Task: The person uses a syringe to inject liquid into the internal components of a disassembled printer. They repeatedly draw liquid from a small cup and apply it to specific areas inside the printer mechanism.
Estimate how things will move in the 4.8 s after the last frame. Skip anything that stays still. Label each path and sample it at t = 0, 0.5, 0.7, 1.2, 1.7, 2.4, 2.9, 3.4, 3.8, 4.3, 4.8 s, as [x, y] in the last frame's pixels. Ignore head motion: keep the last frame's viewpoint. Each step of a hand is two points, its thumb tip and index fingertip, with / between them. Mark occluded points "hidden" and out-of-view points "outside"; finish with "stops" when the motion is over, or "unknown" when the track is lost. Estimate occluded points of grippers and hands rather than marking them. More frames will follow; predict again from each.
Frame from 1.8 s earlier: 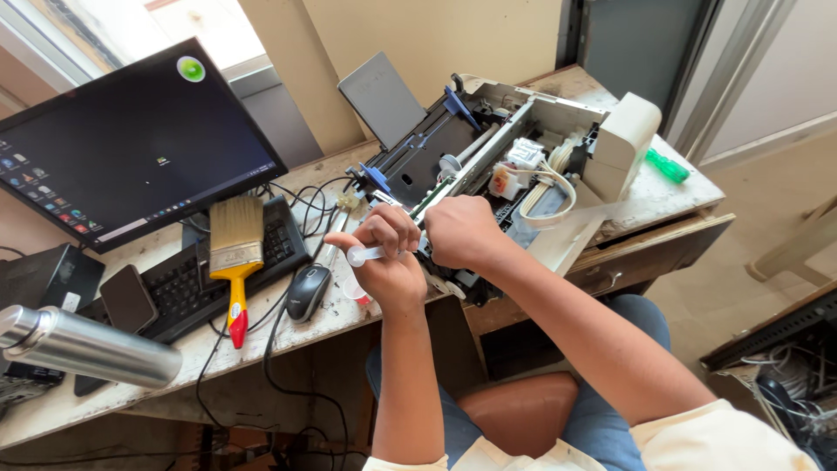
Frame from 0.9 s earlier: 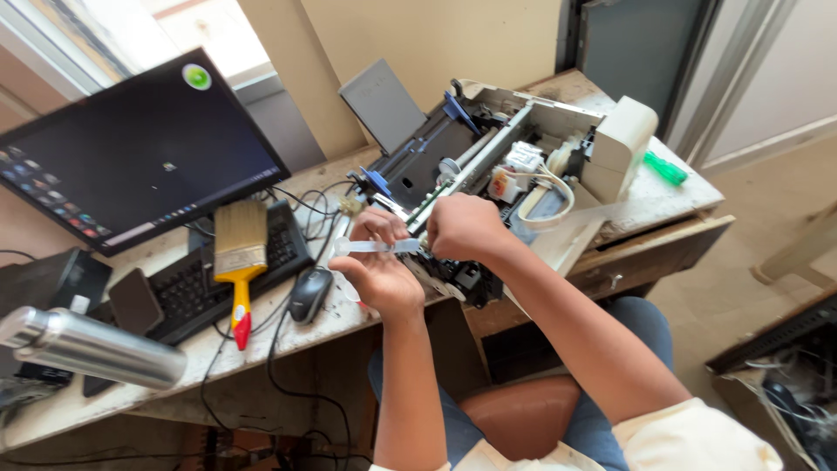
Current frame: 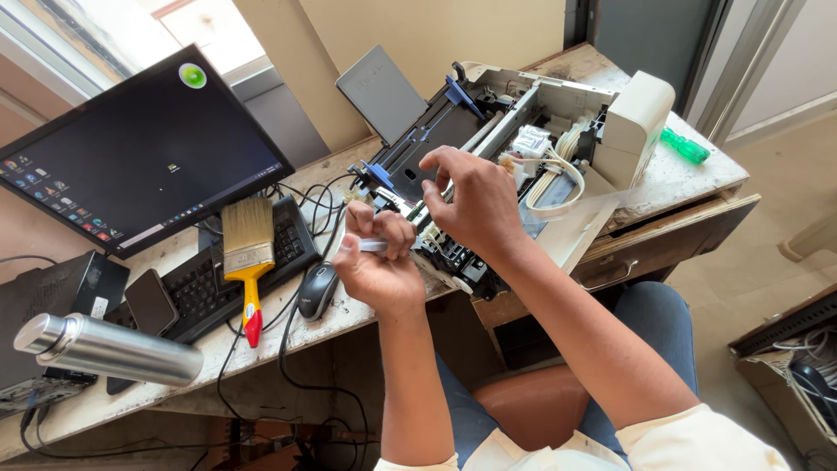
clear plastic syringe: [373, 245] [387, 233] [393, 231] [384, 237] [390, 240] [378, 240] [383, 242] [384, 240] stops
left hand: [347, 239]/[369, 234] [381, 221]/[367, 223] [364, 218]/[361, 216] [362, 226]/[367, 215] [370, 227]/[375, 219] [354, 226]/[364, 225] [365, 228]/[372, 226] [360, 234]/[378, 228] [380, 230]/[387, 221] [363, 231]/[383, 220] [366, 236]/[388, 225]
right hand: [429, 185]/[427, 169] [432, 193]/[431, 184] [446, 236]/[440, 234] [450, 241]/[450, 237] stops

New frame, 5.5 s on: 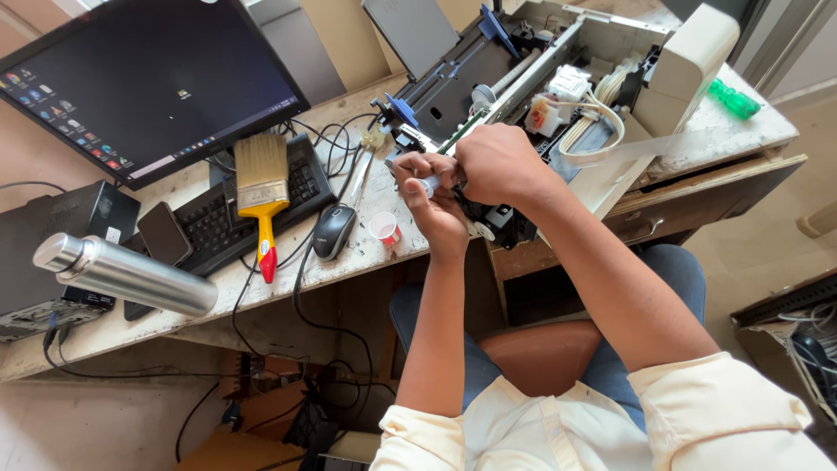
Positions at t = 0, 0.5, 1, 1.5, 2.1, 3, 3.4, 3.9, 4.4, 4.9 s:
clear plastic syringe: [429, 184] [435, 179] [409, 206] [505, 262] [505, 268] [558, 269] [579, 262] [586, 270] [580, 266] [558, 276]
thin syringe tube: hidden hidden [467, 164] [541, 225] [531, 229] [605, 241] [609, 248] [614, 256] hidden hidden
wooden tool drawer: [651, 218] [651, 218] [651, 218] [651, 218] [641, 211] [672, 288] stops
left hand: [408, 182]/[426, 172] [414, 173]/[432, 168] [375, 249]/[403, 213] [505, 274]/[497, 249] [510, 268]/[515, 253] [561, 277]/[556, 259] [579, 270]/[576, 254] [583, 279]/[577, 275] [580, 277]/[576, 262] [561, 283]/[554, 266]
right hand: [475, 187]/[479, 177] [476, 179]/[479, 173] [490, 163]/[491, 155] [554, 211]/[560, 200] [605, 261]/[617, 225] [645, 310]/[646, 295] [603, 263]/[587, 242] [630, 259]/[632, 252] [627, 243]/[624, 211] [574, 300]/[557, 277]

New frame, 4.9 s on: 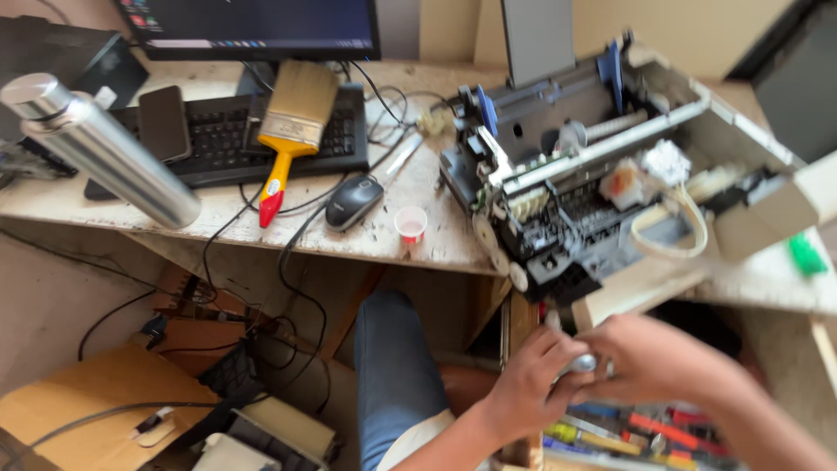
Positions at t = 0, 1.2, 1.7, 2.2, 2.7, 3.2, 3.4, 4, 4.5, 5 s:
clear plastic syringe: [579, 364] [579, 365] [644, 318] [696, 256] [744, 227] [760, 210] [762, 212] [744, 206] outside outside
white print head with ribbon cable: [664, 165] [664, 165] [664, 165] [664, 165] [664, 165] [664, 165] [664, 165] [667, 157] [682, 200] [672, 257]
beige ink tank cover: [804, 194] [804, 194] [804, 194] [804, 194] [804, 194] [804, 194] [804, 194] [804, 194] [804, 194] [816, 166]
left hand: [581, 375]/[583, 354] [585, 385]/[584, 375] [589, 379]/[582, 380] [575, 370]/[570, 371] [570, 359]/[567, 364] [605, 343]/[599, 346] [657, 202]/[673, 194] [624, 172]/[698, 149] [673, 226]/[713, 174] [681, 287]/[695, 250]
right hand: [586, 396]/[574, 361] [588, 393]/[628, 399] [636, 333]/[661, 351] [700, 275]/[734, 273] [737, 250]/[776, 253] [761, 232]/[796, 228] [758, 232]/[793, 227] [757, 232]/[788, 231] outside outside

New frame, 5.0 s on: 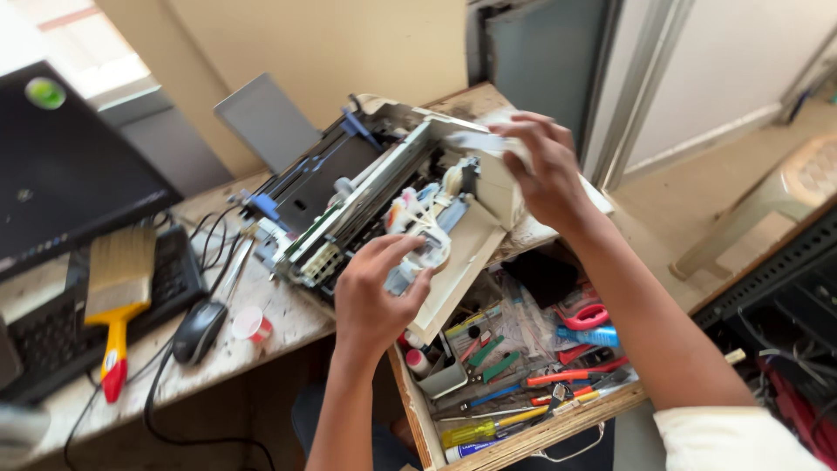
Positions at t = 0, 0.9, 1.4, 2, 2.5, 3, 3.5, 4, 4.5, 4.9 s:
clear plastic syringe: [484, 141] [481, 158] [479, 154] [469, 251] [472, 250] [472, 250] stops
white print head with ribbon cable: [424, 249] [423, 238] [424, 239] [423, 230] [421, 230] [422, 233] [422, 234] [420, 229] stops
beige ink tank cover: [504, 141] [511, 159] [527, 158] [546, 169] stops
left hand: [426, 269]/[419, 238] [426, 258]/[414, 229] [428, 259]/[414, 231] [426, 251]/[408, 227] [426, 252]/[408, 228] [425, 256]/[412, 231] stops
right hand: [503, 153]/[498, 135] [495, 163]/[496, 150] [496, 158]/[497, 143] [485, 260]/[477, 255] [484, 259]/[479, 253] [486, 257]/[482, 254] [482, 263]/[481, 266] [474, 265]/[469, 269] [481, 260]/[468, 258] [482, 260]/[469, 254]

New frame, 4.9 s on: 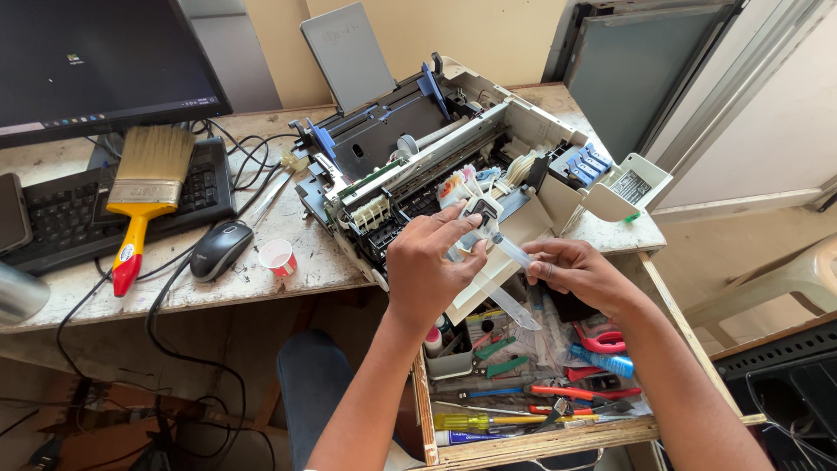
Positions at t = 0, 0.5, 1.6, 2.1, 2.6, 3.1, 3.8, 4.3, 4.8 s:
clear plastic syringe: [515, 253] [516, 252] [517, 253] [517, 254] [518, 254] [518, 254] [519, 253] [523, 264] [543, 240]
right hand: [532, 264]/[516, 255] [534, 265]/[517, 252] [533, 266]/[516, 253] [534, 266]/[516, 253] [534, 266]/[516, 252] [534, 266]/[517, 253] [537, 266]/[518, 257] [533, 279]/[524, 265] [554, 257]/[545, 241]

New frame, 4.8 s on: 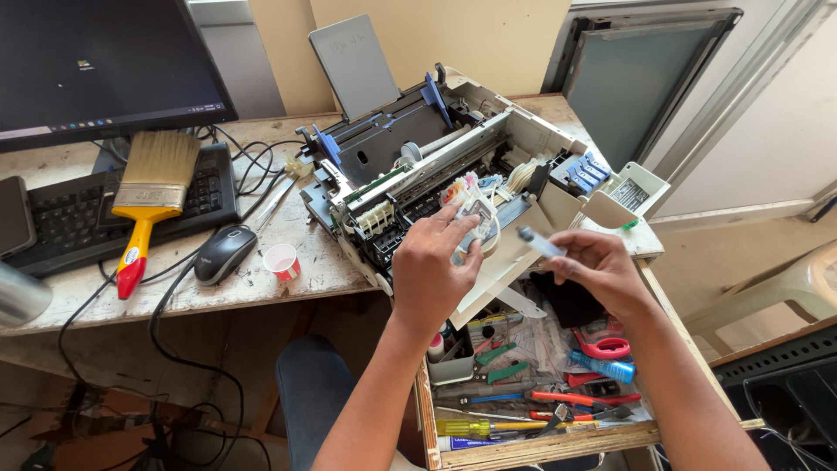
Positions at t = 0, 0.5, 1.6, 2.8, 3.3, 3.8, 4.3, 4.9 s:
clear plastic syringe: [544, 245] [558, 230] [618, 190] [625, 145] [614, 146] [612, 149] [605, 148] [603, 149]
right hand: [555, 261]/[547, 246] [571, 247]/[565, 233] [646, 178]/[634, 174] [633, 121]/[634, 147] [614, 126]/[628, 143] [613, 127]/[627, 141] [603, 127]/[612, 133] [605, 125]/[612, 132]

